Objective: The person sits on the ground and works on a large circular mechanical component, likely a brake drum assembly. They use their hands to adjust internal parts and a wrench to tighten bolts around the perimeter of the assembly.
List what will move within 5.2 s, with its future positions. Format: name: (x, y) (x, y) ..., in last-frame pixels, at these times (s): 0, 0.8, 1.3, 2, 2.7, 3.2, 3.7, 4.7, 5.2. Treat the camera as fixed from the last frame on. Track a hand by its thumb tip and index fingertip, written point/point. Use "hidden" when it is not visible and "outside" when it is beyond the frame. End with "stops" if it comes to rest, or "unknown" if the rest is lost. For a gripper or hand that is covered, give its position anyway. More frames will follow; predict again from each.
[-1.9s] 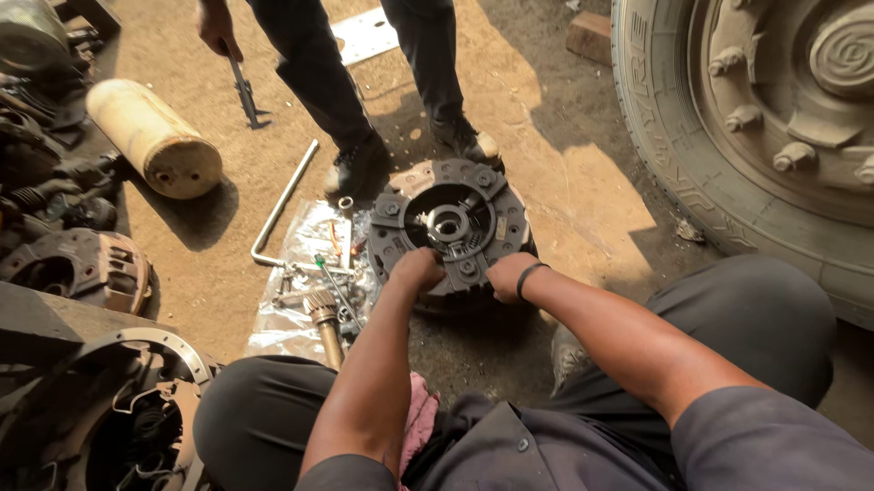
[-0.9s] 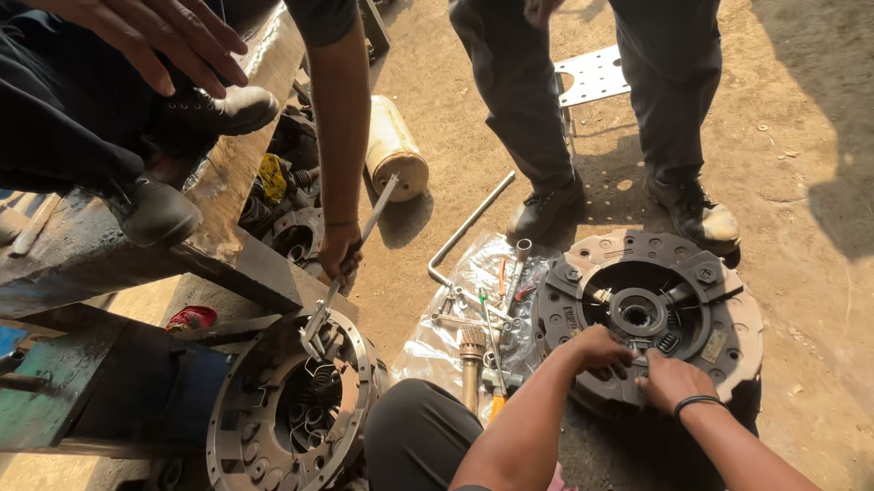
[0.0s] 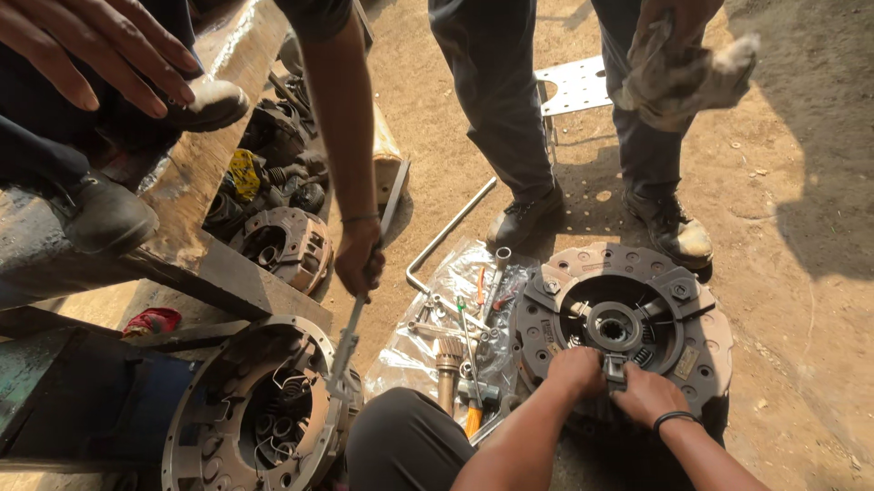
left hand: (602, 373)/(599, 369) (601, 335)/(597, 326) (576, 239)/(579, 227) (320, 390)/(320, 390) (592, 281)/(572, 257) (585, 377)/(565, 338) (593, 388)/(566, 340) (621, 410)/(593, 348) (613, 397)/(592, 354)
right hand: (618, 391)/(629, 376) (617, 367)/(628, 367) (613, 370)/(630, 372) (607, 365)/(624, 365) (622, 366)/(642, 372) (623, 362)/(634, 370) (628, 366)/(642, 373) (664, 378)/(704, 356) (676, 383)/(697, 355)

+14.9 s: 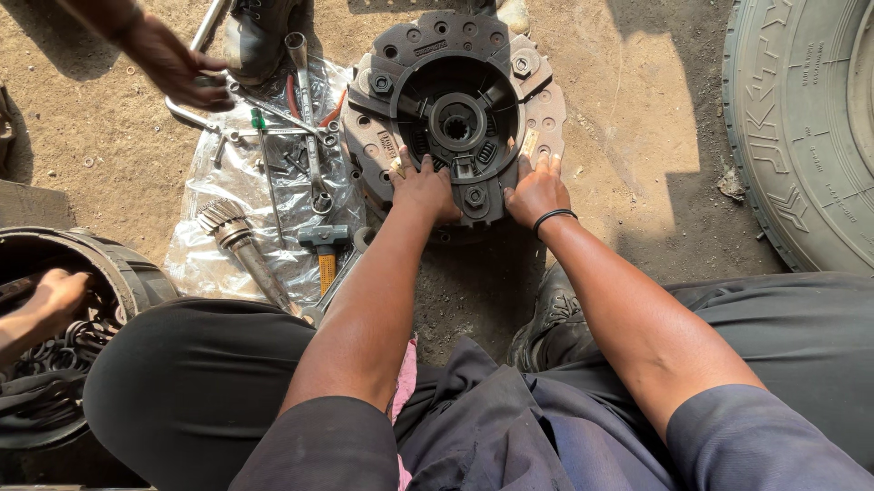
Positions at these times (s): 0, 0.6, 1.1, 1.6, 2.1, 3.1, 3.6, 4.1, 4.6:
left hand: (454, 214)/(442, 171) (454, 214)/(441, 170) (453, 216)/(438, 170) (456, 216)/(439, 168) (456, 212)/(439, 168) (451, 217)/(438, 172) (450, 214)/(438, 168) (407, 172)/(392, 160) (313, 172)/(304, 175)
right hand: (507, 190)/(528, 152) (505, 191)/(527, 154) (522, 185)/(538, 160) (518, 184)/(532, 160) (513, 186)/(525, 153) (506, 196)/(526, 148) (507, 186)/(521, 159) (506, 188)/(524, 164) (489, 157)/(519, 137)

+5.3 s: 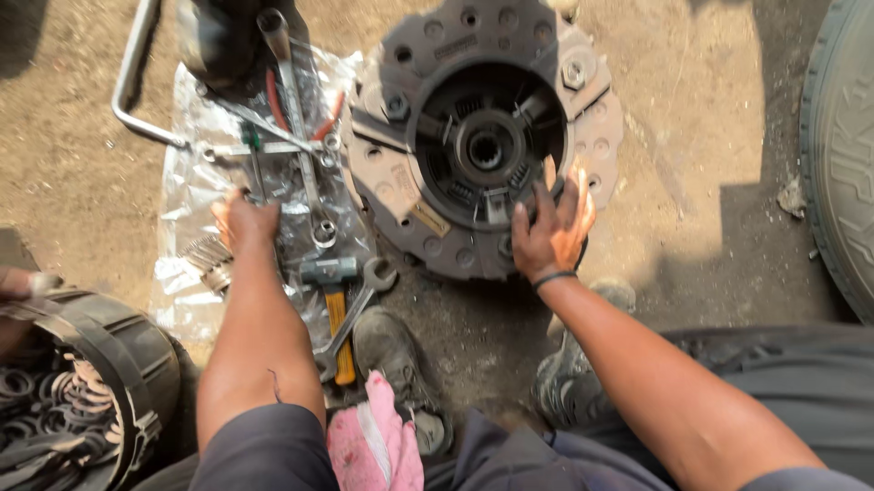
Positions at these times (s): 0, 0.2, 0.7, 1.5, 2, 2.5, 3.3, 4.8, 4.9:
small steel bolt: hidden hidden hidden hidden hidden hidden (525, 176) (586, 149) (586, 146)
handful of dark bolts: (249, 205) (247, 200) (249, 207) (239, 222) (247, 216) (224, 229) (529, 214) (513, 219) (516, 218)
left hand: (276, 204)/(244, 190) (269, 203)/(246, 191) (267, 208)/(244, 201) (259, 213)/(241, 219) (269, 202)/(254, 210) (228, 217)/(230, 213) (505, 156)/(514, 156) (501, 198)/(492, 190) (502, 199)/(495, 189)
right hand: (517, 209)/(537, 185) (519, 204)/(537, 183) (514, 201)/(530, 186) (521, 204)/(534, 198) (517, 196)/(531, 184) (515, 194)/(530, 182) (539, 180)/(532, 151) (590, 149)/(587, 141) (590, 148)/(594, 140)

